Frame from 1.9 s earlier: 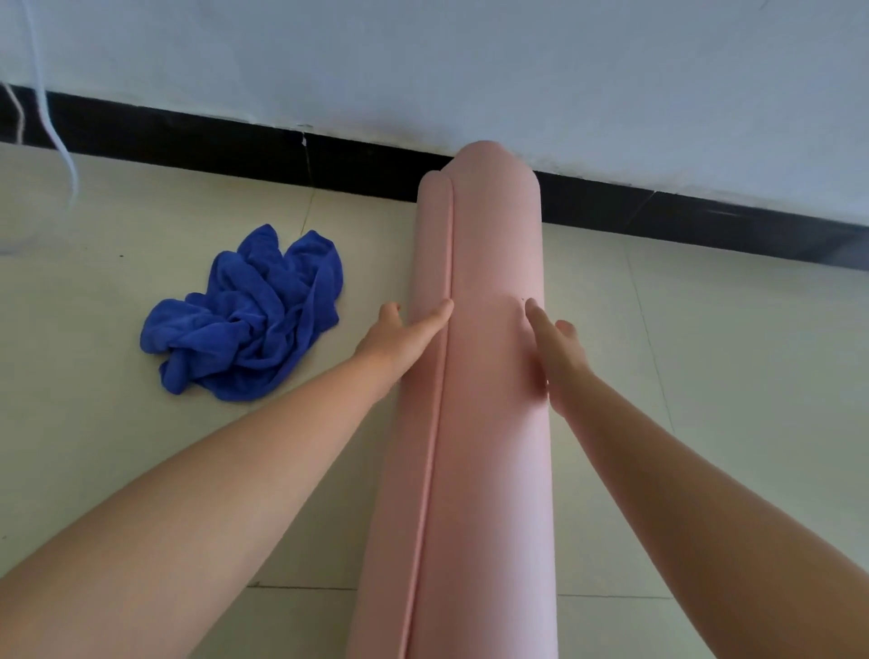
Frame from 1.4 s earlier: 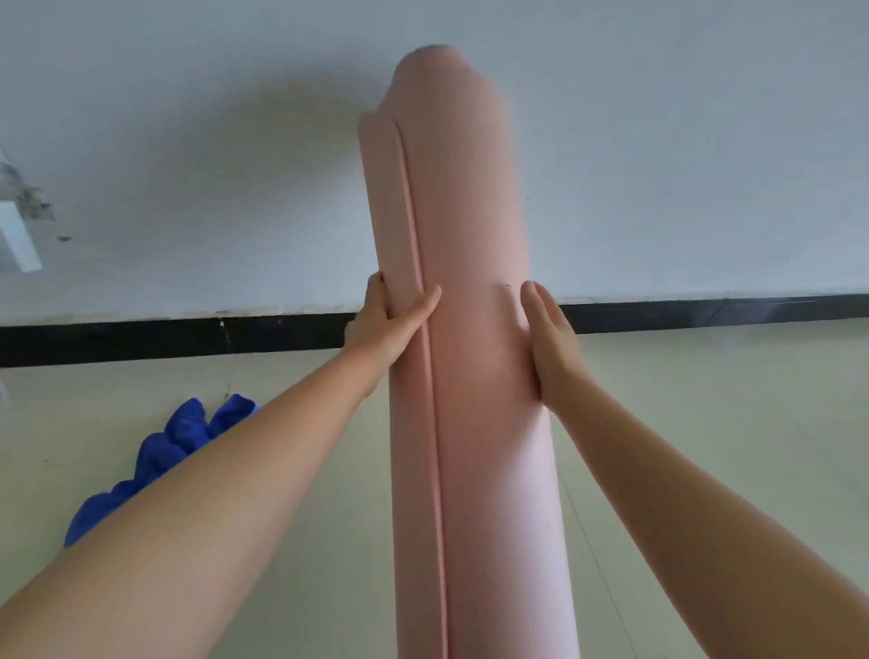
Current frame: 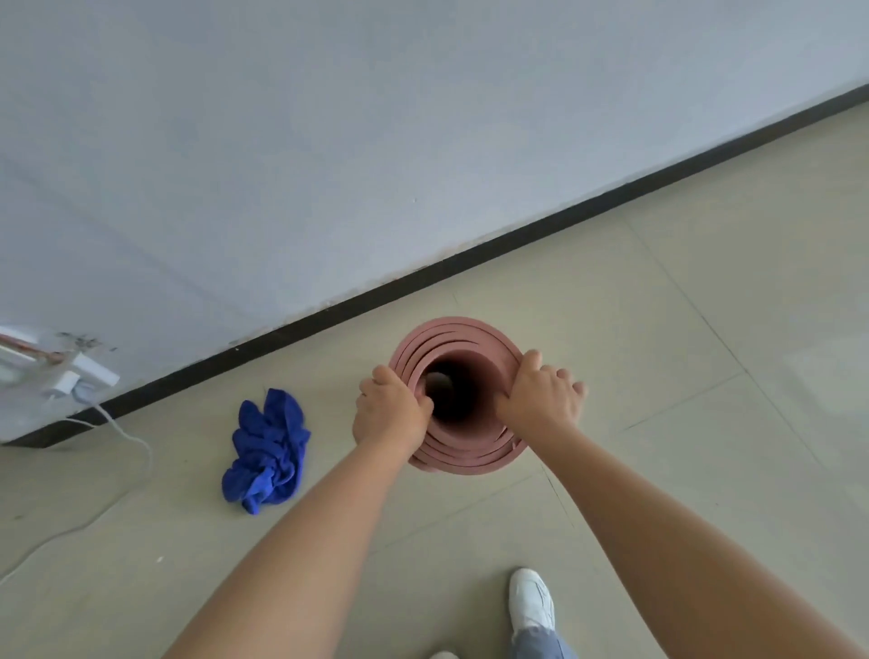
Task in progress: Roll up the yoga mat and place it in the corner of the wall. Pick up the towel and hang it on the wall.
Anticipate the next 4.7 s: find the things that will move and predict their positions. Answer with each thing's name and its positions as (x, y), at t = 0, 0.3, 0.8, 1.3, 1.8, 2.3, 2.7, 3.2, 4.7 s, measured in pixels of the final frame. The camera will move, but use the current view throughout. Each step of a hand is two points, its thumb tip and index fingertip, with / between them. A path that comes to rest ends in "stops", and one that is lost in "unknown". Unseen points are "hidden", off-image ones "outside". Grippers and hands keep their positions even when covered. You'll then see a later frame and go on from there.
rolled pink yoga mat: (458, 395) (639, 414) outside outside outside outside outside outside hidden
left hand: (421, 390)/(381, 377) (539, 351)/(494, 322) outside outside outside outside outside outside outside
right hand: (504, 386)/(529, 366) (678, 401)/(703, 387) outside outside outside outside outside outside outside

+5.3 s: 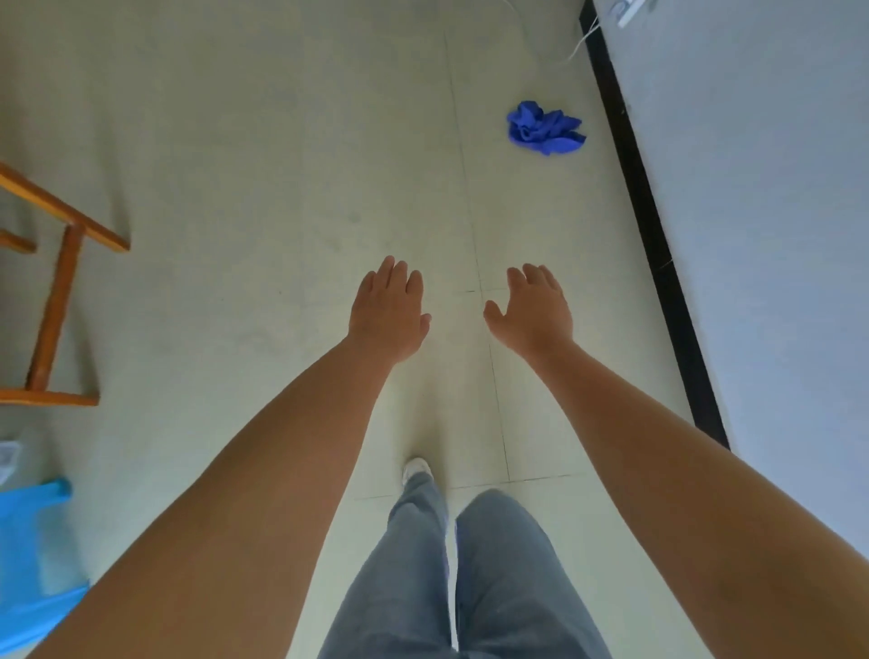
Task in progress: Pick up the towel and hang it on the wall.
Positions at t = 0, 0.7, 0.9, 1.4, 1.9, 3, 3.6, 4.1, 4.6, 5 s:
blue towel: (545, 129) (545, 129) (545, 129) (545, 129) (545, 129) (611, 14) (553, 176) outside hidden hidden
left hand: (426, 306)/(409, 261) outside outside outside (503, 107)/(514, 104) outside/(625, 19) (649, 191)/(627, 194) unknown
right hand: (492, 302)/(513, 270) (464, 12)/(489, 10) outside (546, 19)/(558, 31) (532, 132)/(536, 133) outside (625, 148)/(634, 102) unknown

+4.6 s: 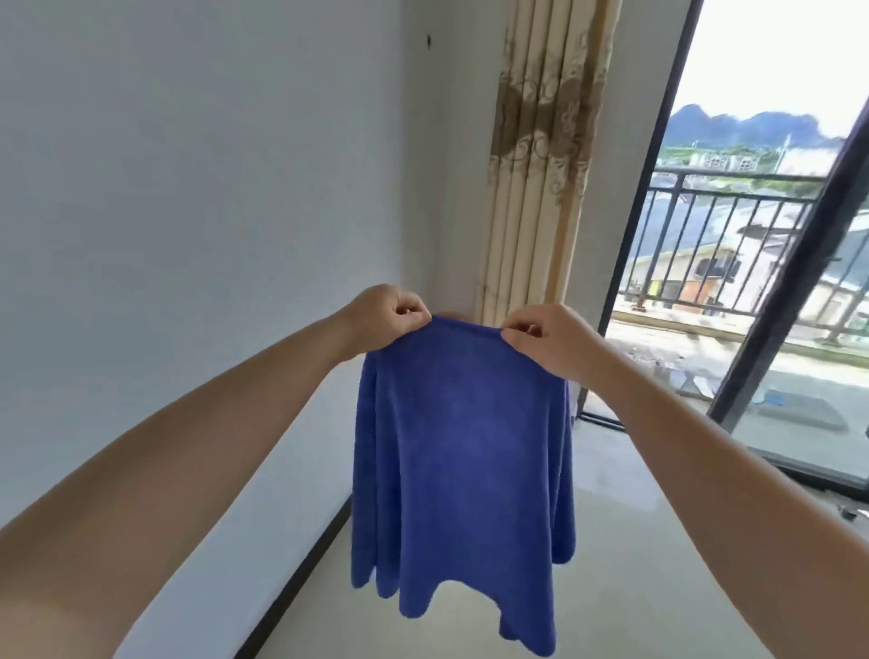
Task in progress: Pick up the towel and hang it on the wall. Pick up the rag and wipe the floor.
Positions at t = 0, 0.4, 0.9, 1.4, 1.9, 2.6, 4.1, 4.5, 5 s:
blue towel: (464, 469) (450, 279) (438, 215) (454, 144) (436, 106) (441, 132) hidden hidden hidden
left hand: (426, 309)/(435, 326) (421, 166)/(422, 170) (419, 144)/(430, 143) (437, 79)/(433, 85) (428, 40)/(426, 39) (422, 102)/(418, 96) unknown
right hand: (501, 326)/(490, 339) (461, 183)/(448, 184) (459, 157)/(460, 155) (462, 90)/(457, 92) (445, 56)/(441, 41) (437, 109)/(434, 103) outside unknown

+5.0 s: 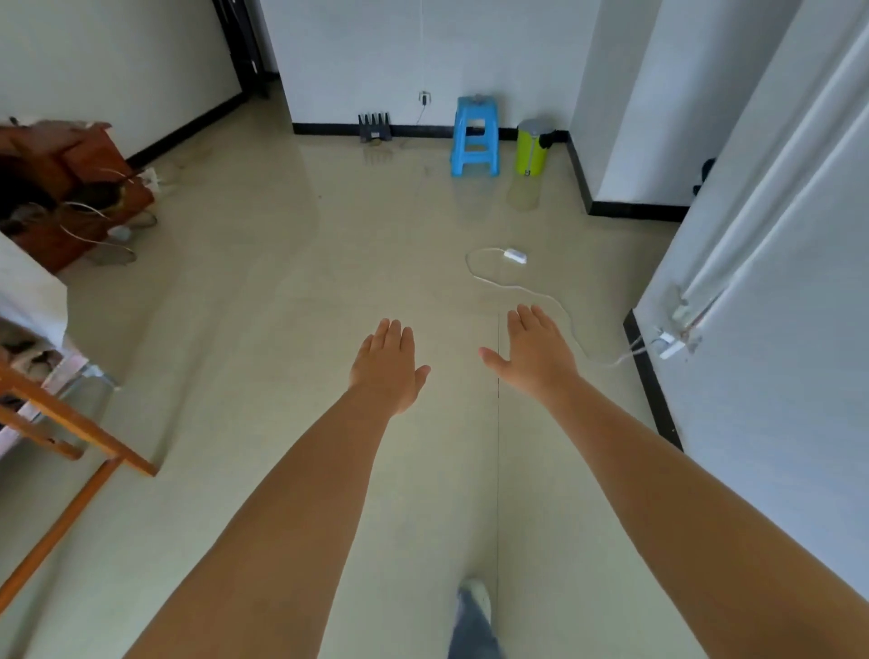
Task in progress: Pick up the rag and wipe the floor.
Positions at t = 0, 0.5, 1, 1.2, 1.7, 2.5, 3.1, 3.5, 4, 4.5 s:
left hand: (423, 358)/(402, 317) (412, 163)/(401, 144) (405, 103)/(399, 93) (407, 83)/(401, 74) (411, 52)/(406, 45) (450, 59)/(447, 56) (463, 97)/(461, 98) (473, 97)/(473, 101) (484, 99)/(482, 104) (473, 110)/(474, 111)
right hand: (483, 348)/(515, 307) (440, 156)/(459, 140) (429, 100)/(443, 92) (429, 79)/(440, 72) (433, 54)/(442, 48) (472, 62)/(475, 65) (476, 99)/(480, 100) (478, 101)/(478, 103) (486, 100)/(485, 104) (467, 118)/(466, 122)

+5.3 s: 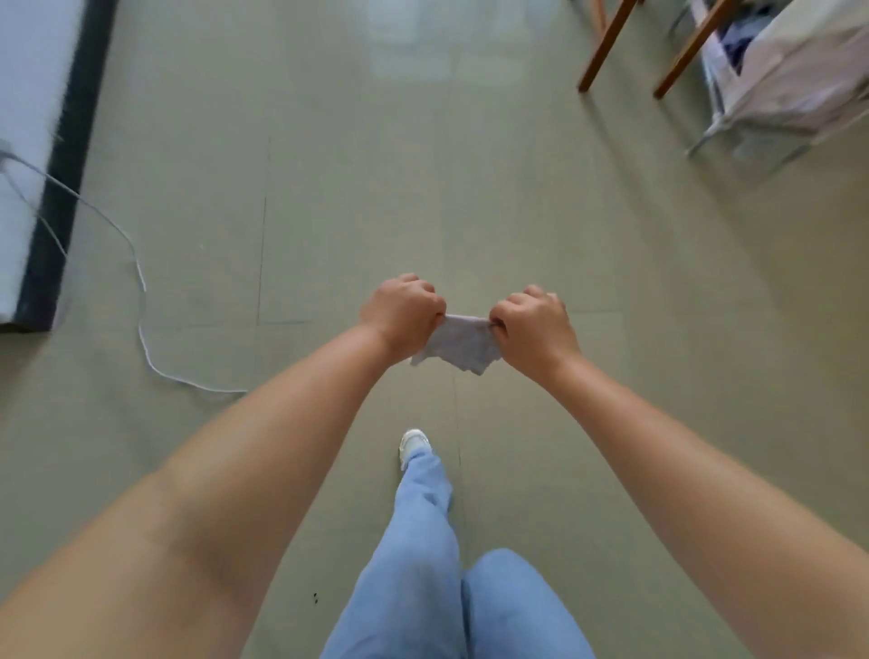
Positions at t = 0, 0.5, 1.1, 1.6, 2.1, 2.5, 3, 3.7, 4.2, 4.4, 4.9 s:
small grey rag: (460, 342) outside outside outside (189, 111) (192, 120) (165, 134) (204, 131) (215, 143) (244, 128) (202, 95)
left hand: (439, 303)/(437, 307) outside outside outside/(128, 6) (217, 122)/(212, 125) (204, 126)/(203, 139) (181, 154)/(175, 167) (189, 155)/(188, 172) (186, 155)/(172, 165) (188, 154)/(171, 160) (185, 115)/(180, 128)
right hand: (506, 353)/(506, 356) outside outside outside (213, 99)/(212, 97) (195, 110)/(207, 118) (172, 130)/(163, 135) (206, 128)/(206, 140) (221, 141)/(217, 152) (249, 125)/(244, 138) (203, 97)/(205, 104)

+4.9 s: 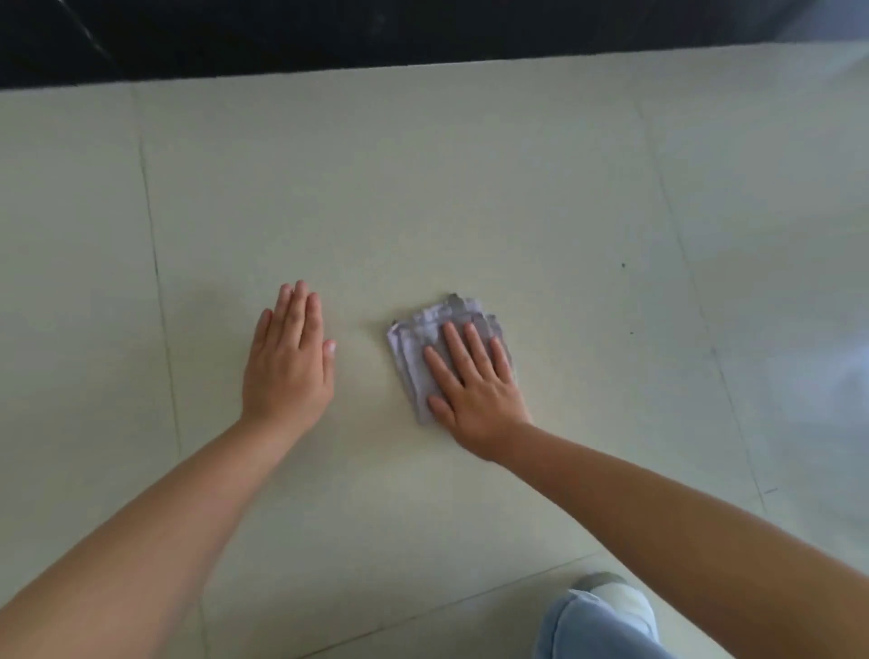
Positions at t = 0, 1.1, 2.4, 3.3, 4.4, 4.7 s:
small grey rag: (445, 356) (509, 269) (500, 303) (483, 301) (517, 371) (524, 367)
left hand: (330, 348)/(307, 323) (407, 309)/(379, 294) (407, 290)/(385, 255) (308, 286)/(284, 264) (334, 267)/(309, 219) (415, 308)/(402, 259)
right hand: (429, 374)/(435, 354) (482, 285)/(498, 252) (472, 323)/(486, 288) (481, 326)/(462, 293) (492, 411)/(509, 361) (506, 394)/(502, 335)

